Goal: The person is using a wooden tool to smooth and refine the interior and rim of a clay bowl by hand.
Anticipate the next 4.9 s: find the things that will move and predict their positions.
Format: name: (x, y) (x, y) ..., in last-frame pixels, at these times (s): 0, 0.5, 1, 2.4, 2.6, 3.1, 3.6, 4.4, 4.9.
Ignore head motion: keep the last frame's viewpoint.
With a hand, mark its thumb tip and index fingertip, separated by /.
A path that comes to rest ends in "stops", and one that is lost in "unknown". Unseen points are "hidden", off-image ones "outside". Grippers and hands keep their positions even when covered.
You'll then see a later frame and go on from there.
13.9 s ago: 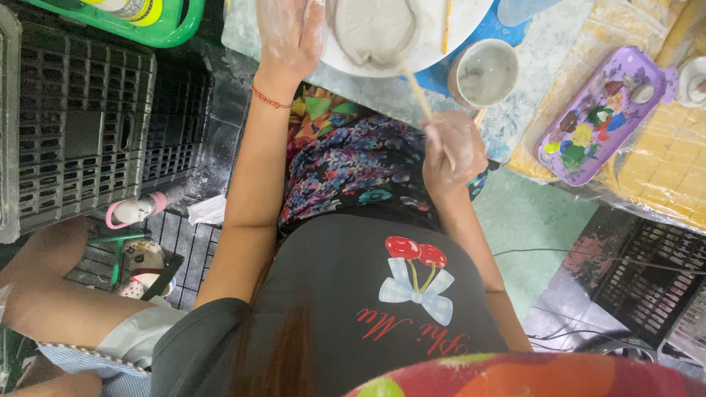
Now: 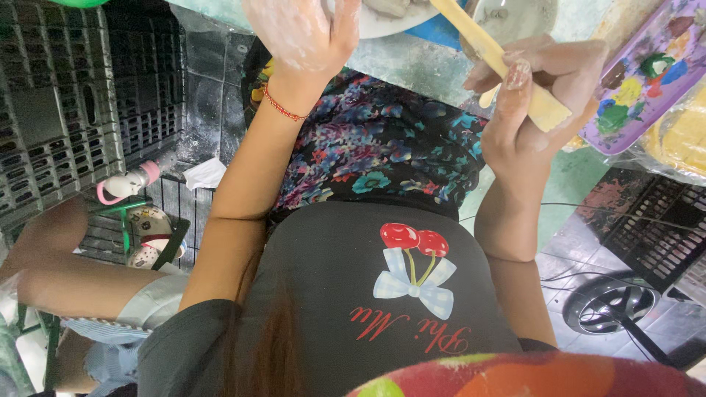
wooden clay modeling tool: (499, 60) (521, 39) (530, 60) (548, 91) (548, 92) (545, 96) (509, 51) (478, 72) (480, 63)
right hand: (521, 63)/(528, 67) (550, 22)/(550, 33) (584, 45)/(574, 49) (621, 101)/(594, 91) (619, 104)/(593, 93) (615, 106)/(590, 95) (546, 70)/(549, 62) (499, 91)/(513, 84) (504, 81)/(516, 76)

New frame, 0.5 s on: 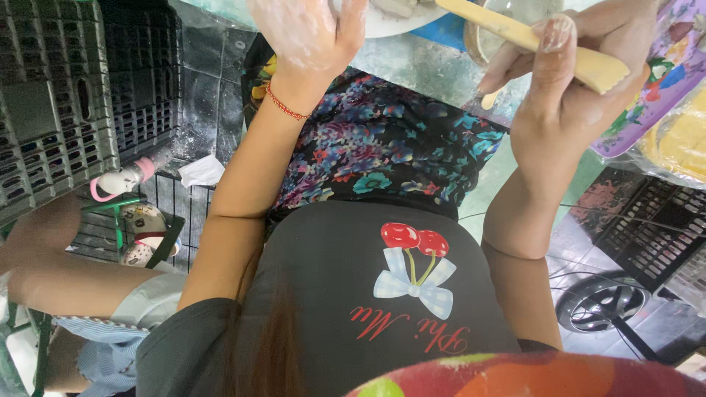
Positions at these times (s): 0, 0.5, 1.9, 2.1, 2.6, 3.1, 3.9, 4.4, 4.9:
wooden clay modeling tool: (529, 40) (537, 61) (553, 91) (554, 92) (550, 97) (516, 51) (484, 72) (486, 63) (502, 55)
right hand: (560, 23)/(559, 34) (593, 47)/(582, 50) (627, 103)/(599, 92) (625, 106)/(598, 95) (621, 108)/(596, 96) (554, 71)/(556, 63) (505, 91)/(518, 84) (510, 82)/(522, 77) (539, 64)/(539, 65)

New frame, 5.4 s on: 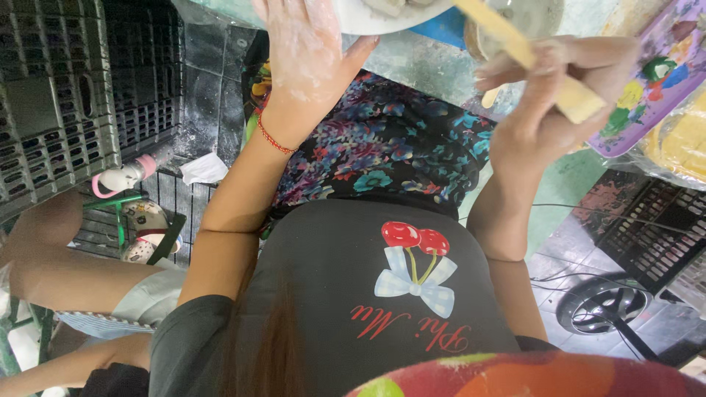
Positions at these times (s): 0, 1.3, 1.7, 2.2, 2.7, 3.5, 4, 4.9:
wooden clay modeling tool: (522, 52) (455, 78) (455, 84) (453, 77) (480, 80) (461, 76) (462, 91) (485, 64)
right hand: (551, 46)/(544, 61) (465, 97)/(477, 90) (471, 98)/(485, 100) (462, 74)/(478, 88) (492, 59)/(501, 87) (467, 63)/(485, 75) (473, 73)/(485, 95) (501, 48)/(512, 62)

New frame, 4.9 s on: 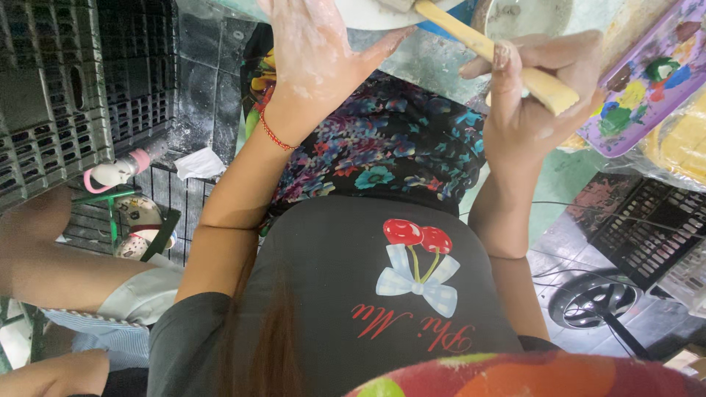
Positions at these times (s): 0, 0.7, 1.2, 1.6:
wooden clay modeling tool: (493, 55) (513, 36) (546, 43) (529, 43)
left hand: (391, 37)/outside (378, 43)/outside stops
right hand: (509, 38)/(520, 53) (526, 29)/(541, 33) (574, 18)/(581, 29) (559, 20)/(564, 34)

